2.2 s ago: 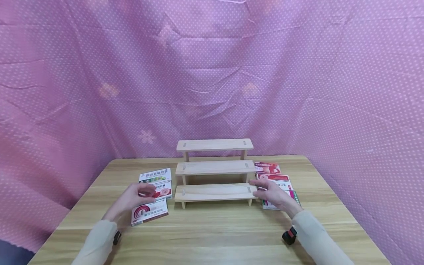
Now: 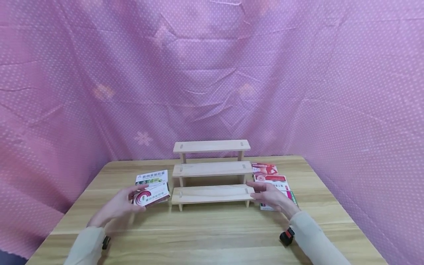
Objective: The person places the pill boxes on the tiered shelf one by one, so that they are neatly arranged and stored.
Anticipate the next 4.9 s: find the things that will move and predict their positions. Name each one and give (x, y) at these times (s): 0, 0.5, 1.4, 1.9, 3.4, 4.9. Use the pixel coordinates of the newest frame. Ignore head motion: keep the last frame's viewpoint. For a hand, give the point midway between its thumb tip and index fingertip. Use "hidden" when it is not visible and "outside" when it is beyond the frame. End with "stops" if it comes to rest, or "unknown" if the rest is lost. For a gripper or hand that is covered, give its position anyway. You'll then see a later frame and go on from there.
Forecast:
white pill box with dark red arcs: (151, 195) (160, 175) (180, 159) (187, 147) (218, 140) (230, 142)
left hand: (144, 197) (153, 180) (171, 164) (177, 153) (207, 144) (220, 143)

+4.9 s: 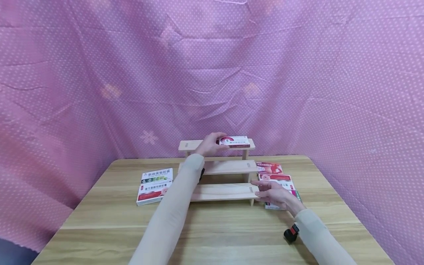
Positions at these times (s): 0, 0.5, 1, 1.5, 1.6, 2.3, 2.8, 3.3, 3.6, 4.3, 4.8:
white pill box with red band: (154, 194) (154, 194) (154, 194) (154, 194) (154, 194) (154, 194) (154, 194) (154, 192) (154, 193) (154, 190) (153, 172)
left hand: (225, 141) (225, 142) (208, 141) (194, 152) (191, 155) (167, 176) (155, 186) (149, 190) (148, 193) (146, 190) (144, 175)

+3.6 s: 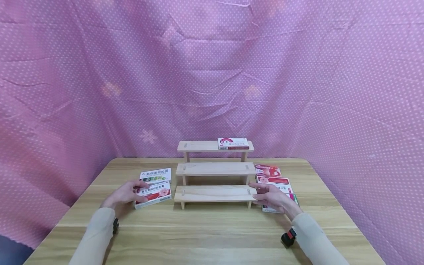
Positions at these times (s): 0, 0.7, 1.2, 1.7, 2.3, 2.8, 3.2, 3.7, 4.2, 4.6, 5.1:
white pill box with red band: (153, 195) (154, 191) (154, 173) (155, 156) (171, 148) (185, 146) (191, 144) (197, 145) (200, 143) stops
left hand: (146, 193) (145, 190) (143, 175) (142, 161) (158, 150) (171, 147) (178, 146) (184, 143) (187, 142) stops

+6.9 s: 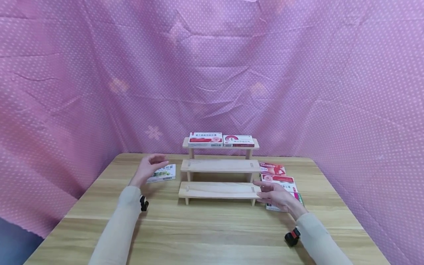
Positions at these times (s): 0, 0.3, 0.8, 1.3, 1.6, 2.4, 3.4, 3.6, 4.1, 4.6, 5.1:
white pill box with green pictures: (162, 173) (162, 173) (161, 172) (161, 173) (161, 176) (160, 171) (163, 160) (165, 161) (175, 162) (187, 164) (197, 165)
left hand: (164, 159) (159, 165) (156, 170) (157, 174) (155, 176) (153, 174) (155, 164) (156, 165) (165, 168) (176, 166) (184, 166)

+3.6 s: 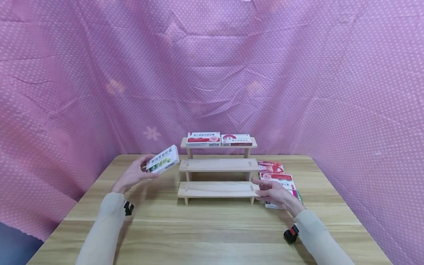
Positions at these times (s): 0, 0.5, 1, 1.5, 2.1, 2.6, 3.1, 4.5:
white pill box with green pictures: (162, 161) (172, 163) (184, 164) (195, 165) (202, 165) stops
left hand: (154, 166) (164, 168) (174, 167) (183, 166) (189, 164) stops

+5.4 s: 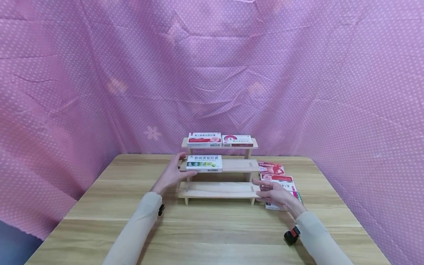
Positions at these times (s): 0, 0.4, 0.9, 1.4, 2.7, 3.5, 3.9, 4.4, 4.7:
white pill box with magenta and green ends: (284, 201) (284, 201) (284, 201) (284, 201) (279, 203) (284, 189) (278, 178) (266, 171) (259, 167)
left hand: (188, 162) (180, 163) (179, 177) (178, 185) stops
right hand: (253, 187) (263, 186) (278, 189) (285, 192) (285, 207) (293, 192) (286, 183) (275, 176) (268, 171)

